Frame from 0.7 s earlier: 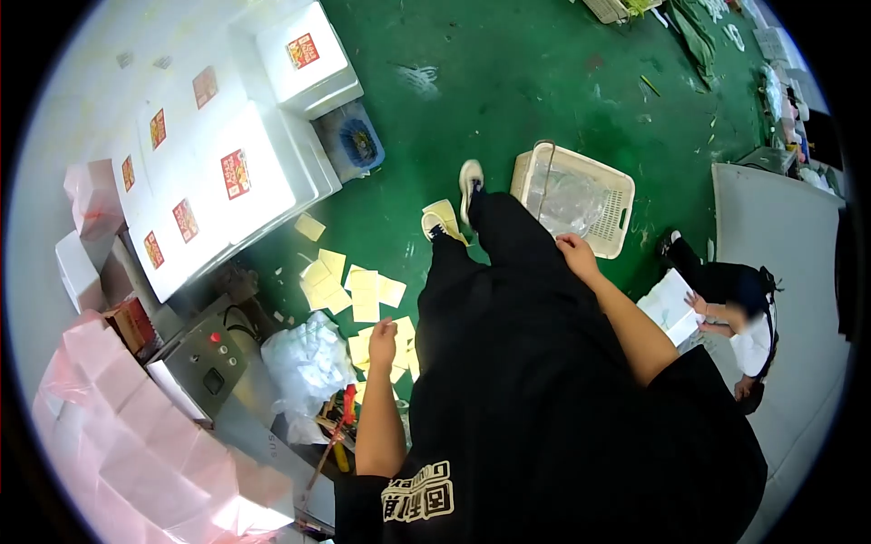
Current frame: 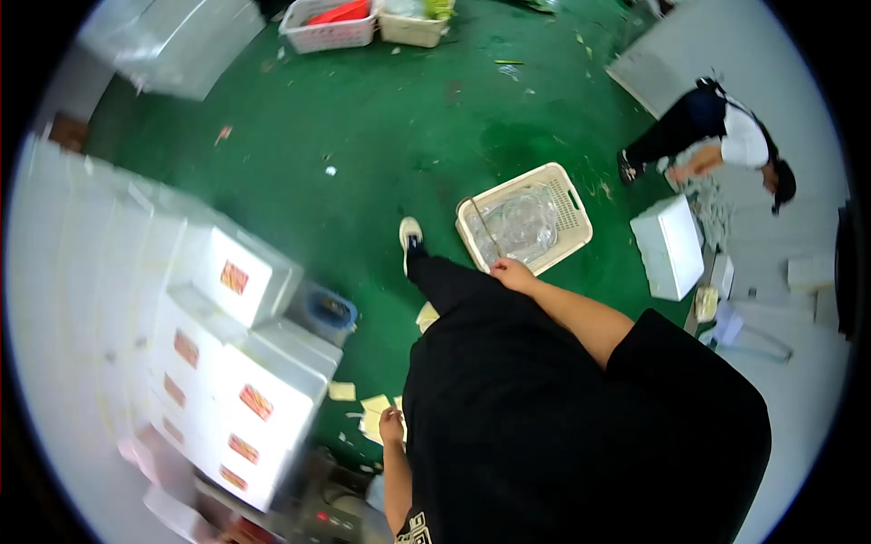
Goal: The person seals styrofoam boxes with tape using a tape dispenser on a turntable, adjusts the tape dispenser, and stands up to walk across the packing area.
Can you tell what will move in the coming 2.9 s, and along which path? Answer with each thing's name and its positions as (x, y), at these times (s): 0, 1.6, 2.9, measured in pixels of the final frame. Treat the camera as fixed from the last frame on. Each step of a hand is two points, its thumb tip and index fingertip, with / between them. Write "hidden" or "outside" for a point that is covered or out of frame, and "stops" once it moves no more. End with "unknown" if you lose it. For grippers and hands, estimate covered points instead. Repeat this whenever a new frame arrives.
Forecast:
cream plastic basket with clear liner: (525, 220) (529, 76) (375, 73)
left hand: (396, 410)/(396, 403) (324, 72)/(320, 77) (292, 58)/(293, 65)
right hand: (490, 273)/(491, 271) (448, 119)/(450, 128) outside/(298, 0)

